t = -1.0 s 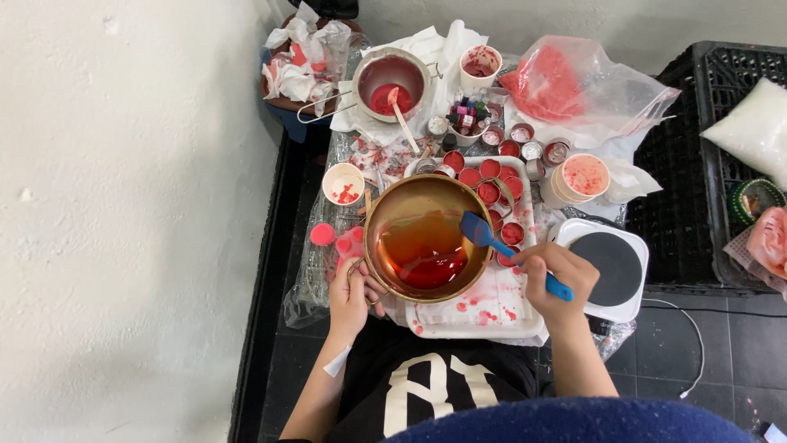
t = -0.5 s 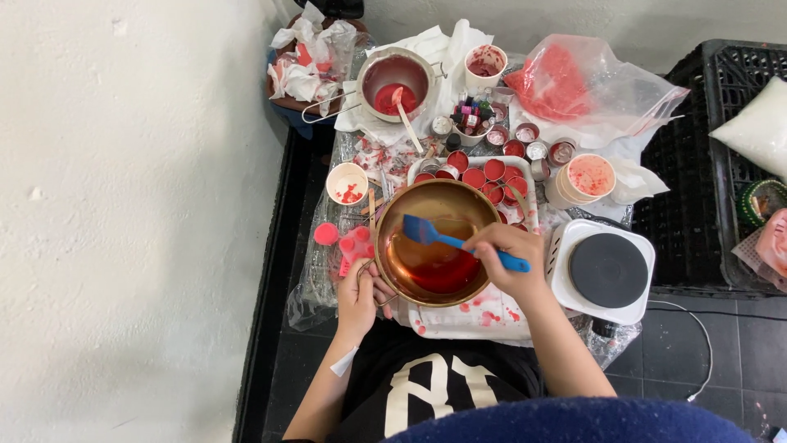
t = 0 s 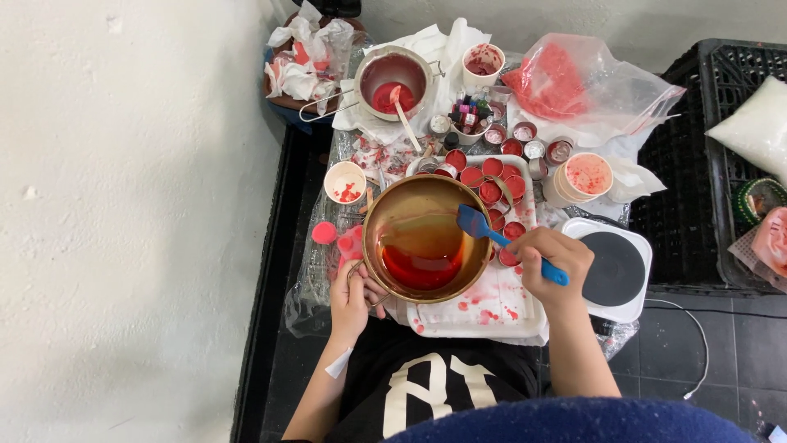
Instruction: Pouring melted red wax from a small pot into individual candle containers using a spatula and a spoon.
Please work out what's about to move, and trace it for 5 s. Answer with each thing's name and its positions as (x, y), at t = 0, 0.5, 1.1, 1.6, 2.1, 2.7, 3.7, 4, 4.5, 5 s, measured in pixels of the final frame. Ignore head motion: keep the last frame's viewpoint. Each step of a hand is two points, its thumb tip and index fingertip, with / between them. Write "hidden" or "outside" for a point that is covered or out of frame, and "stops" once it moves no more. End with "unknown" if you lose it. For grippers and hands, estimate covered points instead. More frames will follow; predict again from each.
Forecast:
blue silicone spatula: (509, 245) (487, 238) (518, 249) (497, 218) (502, 206) (473, 208) (434, 219) (431, 231) (426, 216) (416, 238)
right hand: (523, 238)/(515, 249) (488, 248)/(500, 243) (523, 248)/(536, 244) (490, 222)/(509, 213) (509, 200)/(518, 194) (476, 206)/(483, 201) (442, 216)/(448, 209) (442, 222)/(443, 217) (429, 212)/(430, 206) (421, 240)/(418, 234)

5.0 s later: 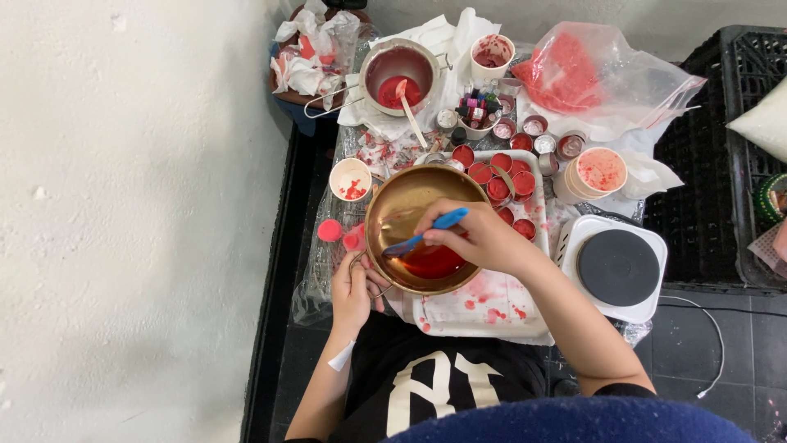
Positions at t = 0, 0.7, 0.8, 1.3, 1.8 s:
blue silicone spatula: (423, 235) (479, 272) (489, 260) (457, 247) (462, 254)
right hand: (428, 237)/(424, 230) (489, 269)/(485, 273) (494, 264)/(490, 267) (461, 256)/(462, 251) (476, 245)/(472, 253)

